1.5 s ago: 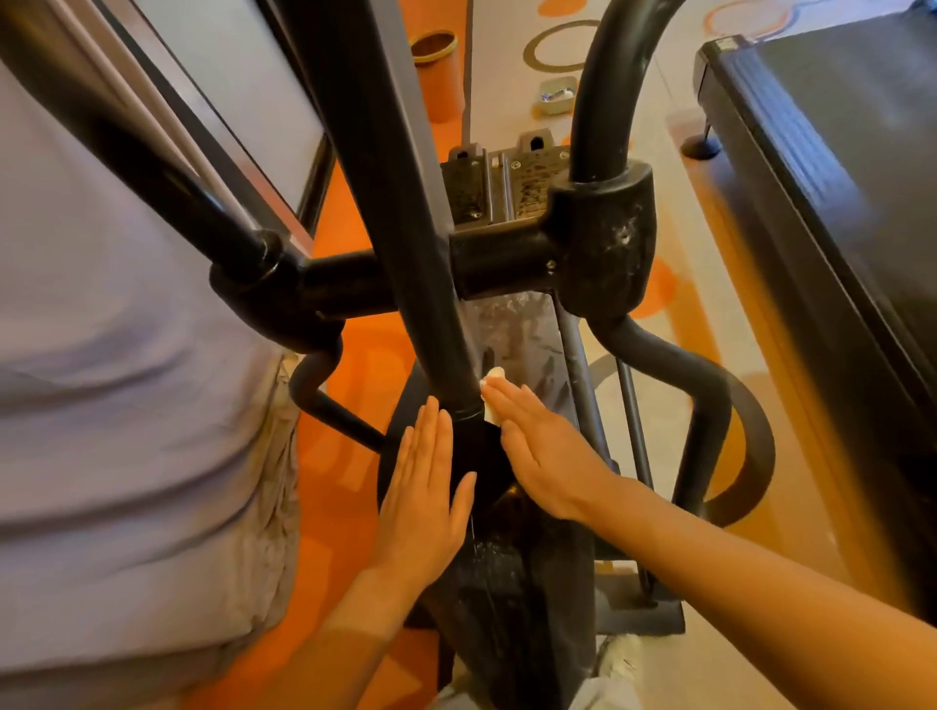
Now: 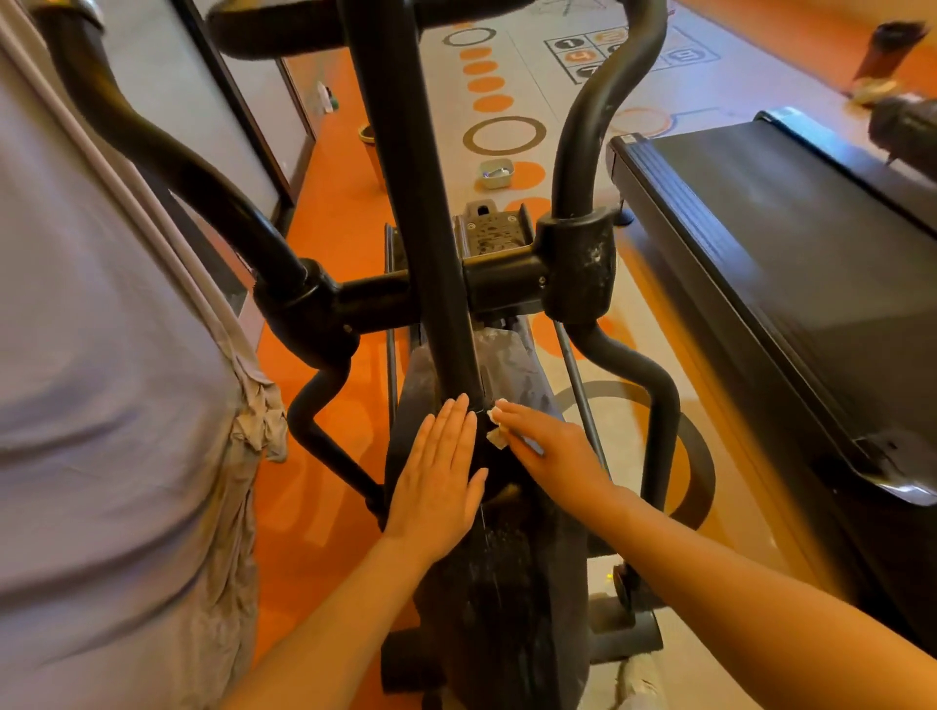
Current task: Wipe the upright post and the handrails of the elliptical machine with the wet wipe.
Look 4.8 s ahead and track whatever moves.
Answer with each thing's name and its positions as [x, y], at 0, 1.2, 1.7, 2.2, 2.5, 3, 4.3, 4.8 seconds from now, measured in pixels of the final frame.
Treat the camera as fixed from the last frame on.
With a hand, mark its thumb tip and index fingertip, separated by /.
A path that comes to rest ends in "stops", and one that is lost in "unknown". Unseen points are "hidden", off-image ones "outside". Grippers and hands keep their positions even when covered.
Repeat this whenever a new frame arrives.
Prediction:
white wet wipe: [498, 433] [535, 229] [583, 209] [595, 232] [623, 261] [615, 214] hidden [617, 48]
left hand: [482, 467]/[466, 409] [520, 312]/[506, 252] [525, 307]/[506, 251] [532, 307]/[508, 253] [536, 307]/[507, 252] [538, 304]/[507, 250] [536, 297]/[510, 245] [546, 294]/[510, 245]
right hand: [503, 433]/[491, 401] [554, 307]/[530, 246] [584, 294]/[570, 229] [579, 307]/[589, 241] [579, 326]/[615, 269] [577, 287]/[609, 229] [596, 115]/[571, 80] [605, 115]/[604, 46]

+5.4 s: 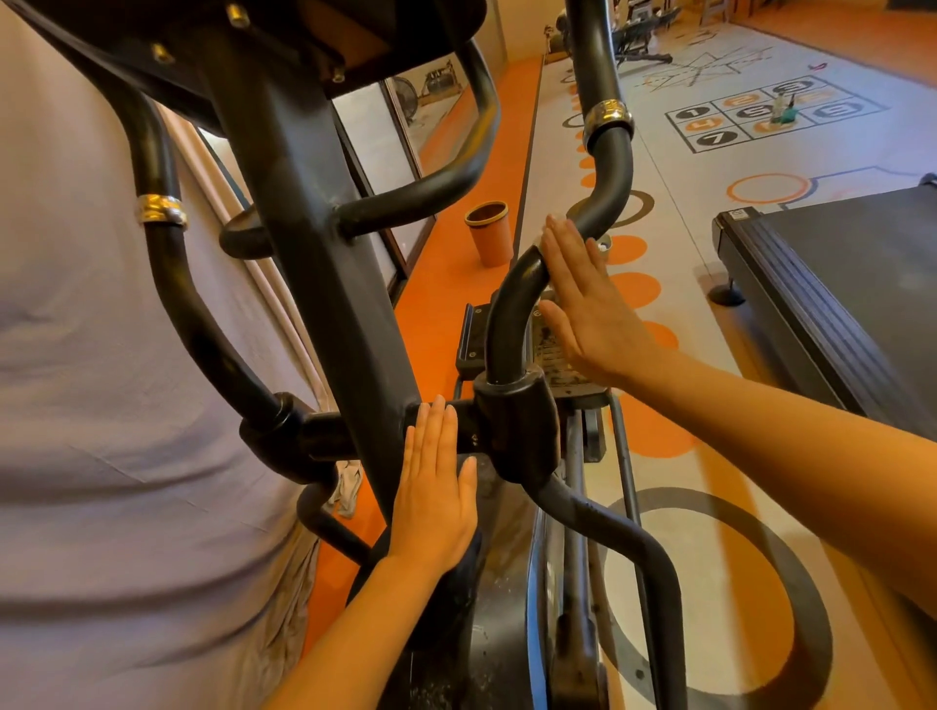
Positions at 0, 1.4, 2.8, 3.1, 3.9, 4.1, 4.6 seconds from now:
white wet wipe: [550, 227] [490, 352] [451, 623] [448, 634] [442, 657] [440, 662] [410, 667]
left hand: [471, 455]/[447, 400] [471, 454]/[447, 398] [377, 621]/[397, 566] [382, 658]/[402, 601] [377, 706]/[394, 636] [367, 704]/[391, 639] [349, 693]/[387, 645]
right hand: [542, 291]/[552, 229] [521, 420]/[484, 373] [420, 601]/[432, 579] [442, 645]/[436, 622] [444, 693]/[468, 635] [417, 689]/[460, 637] [403, 689]/[426, 652]

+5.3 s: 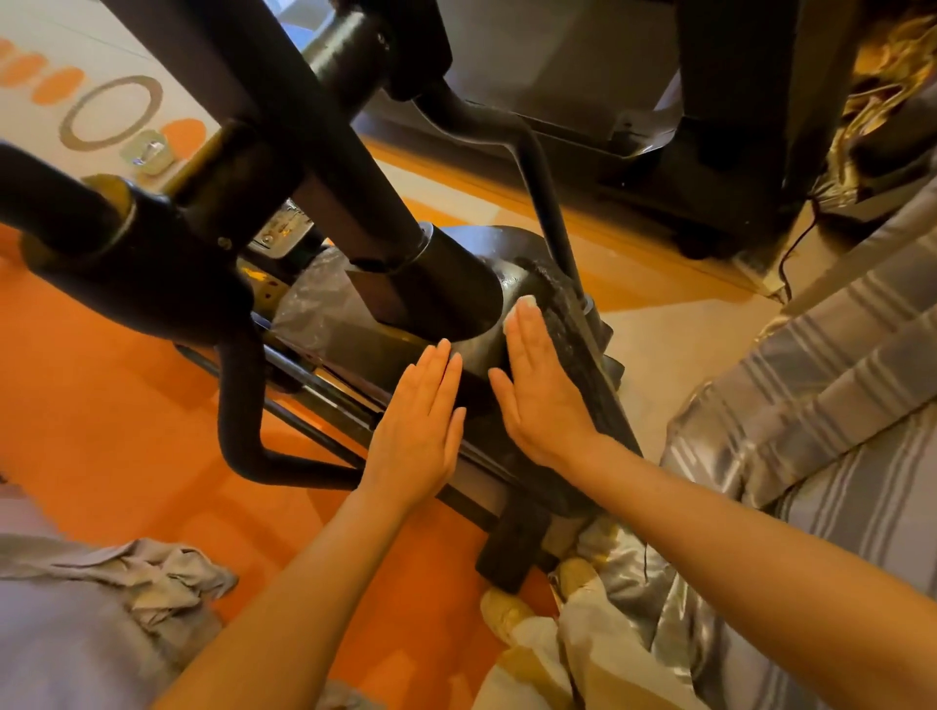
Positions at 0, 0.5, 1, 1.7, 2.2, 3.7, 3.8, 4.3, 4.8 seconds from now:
white wet wipe: [523, 305] [487, 346] [484, 412] [488, 419] [491, 387] hidden hidden hidden hidden
left hand: [463, 407]/[450, 354] [461, 405]/[450, 355] [441, 413]/[454, 359] [439, 411]/[457, 364] [452, 421]/[462, 375] [458, 418]/[466, 384] stops
right hand: [493, 367]/[513, 311] [480, 404]/[486, 349] [460, 478]/[475, 417] [454, 469]/[477, 420] [443, 434]/[479, 387] [478, 462]/[526, 429] [462, 459]/[509, 419] [487, 476]/[528, 444] [488, 492]/[521, 466]

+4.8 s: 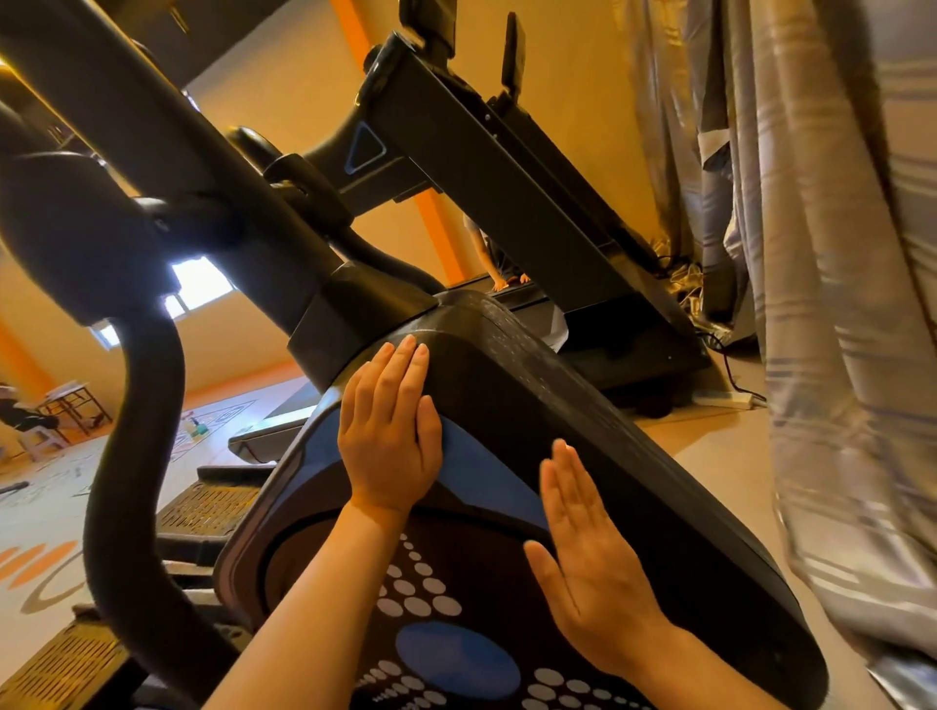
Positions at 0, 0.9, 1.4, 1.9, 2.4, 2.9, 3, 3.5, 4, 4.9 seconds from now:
white wet wipe: hidden [514, 418] [556, 445] [650, 522] [647, 527] [617, 491] [614, 498] [699, 560] [731, 585] hidden
left hand: [427, 384]/[419, 343] [498, 434]/[492, 384] [497, 437]/[491, 385] [503, 435]/[491, 387] [507, 436]/[489, 386] [507, 437]/[488, 389] [525, 444]/[506, 397] [590, 512]/[585, 469] stops
right hand: [526, 530]/[543, 452] [524, 450]/[521, 401] [548, 478]/[562, 428] [602, 579]/[652, 519] [604, 594]/[644, 522] [572, 550]/[616, 485] [576, 556]/[611, 491] [650, 594]/[711, 548] [694, 626]/[743, 574] [726, 638]/[780, 603]

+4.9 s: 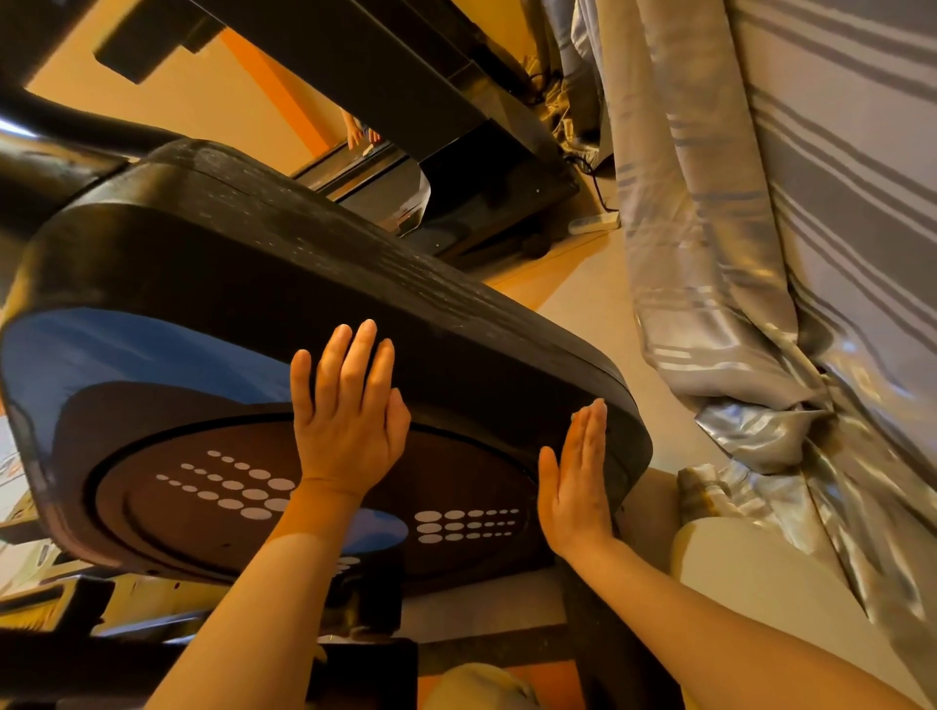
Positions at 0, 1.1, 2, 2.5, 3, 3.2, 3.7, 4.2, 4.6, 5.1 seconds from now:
white wet wipe: hidden hidden hidden hidden [585, 395] [588, 390] [597, 378] [605, 366] [545, 328] [560, 334]
left hand: [388, 374]/[375, 331] [507, 437]/[499, 392] [513, 432]/[503, 391] [511, 434]/[500, 390] [497, 426]/[478, 370] [483, 417]/[453, 359] [485, 418]/[458, 360] [491, 415]/[465, 359] stops
right hand: [548, 442]/[594, 399] [550, 499]/[580, 448] [596, 454]/[634, 430] [556, 416]/[572, 370] [590, 405]/[585, 375] [554, 388]/[553, 352] [577, 369]/[581, 349] [602, 388]/[598, 363] [535, 369]/[525, 332] [538, 358]/[540, 329]

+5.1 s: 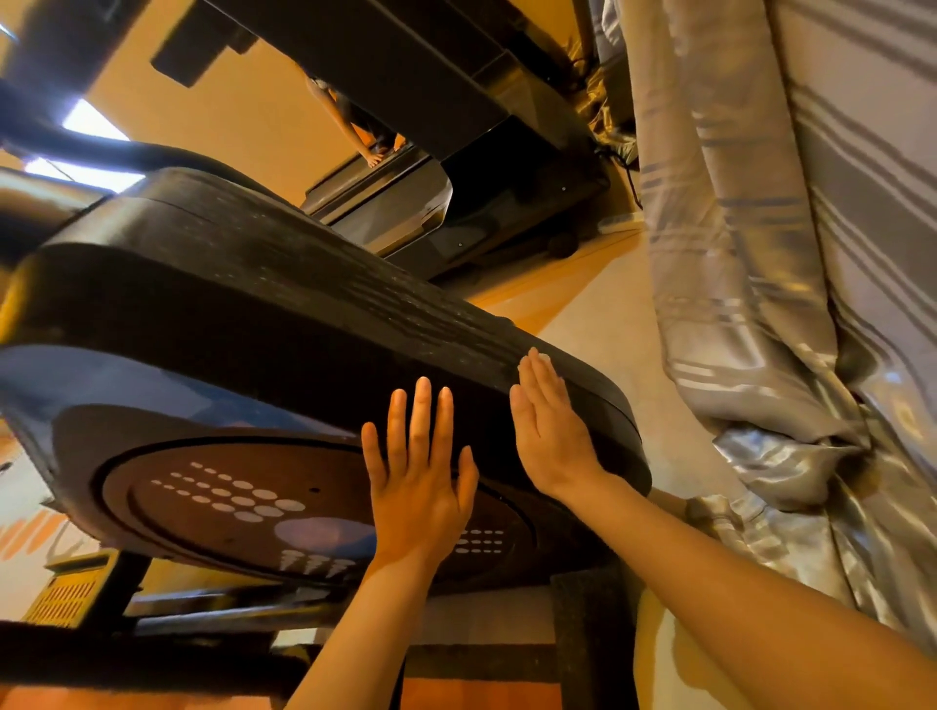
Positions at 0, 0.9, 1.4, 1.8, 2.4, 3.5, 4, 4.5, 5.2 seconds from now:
white wet wipe: [542, 360] [453, 336] [392, 314] [384, 312] [373, 309] [274, 257] [269, 231] [212, 211] [160, 206]
left hand: [461, 441]/[434, 384] [443, 455]/[408, 400] [414, 456]/[371, 401] [386, 452]/[349, 398] [367, 441]/[334, 387] [312, 386]/[254, 337] [312, 386]/[254, 334] [313, 387]/[262, 339] [319, 400]/[262, 345]
right hand: [515, 386]/[524, 353] [451, 384]/[445, 336] [388, 348]/[391, 305] [473, 379]/[485, 338] [393, 371]/[372, 321] [308, 321]/[278, 272] [302, 291]/[271, 246] [249, 265]/[217, 217] [207, 265]/[166, 221]

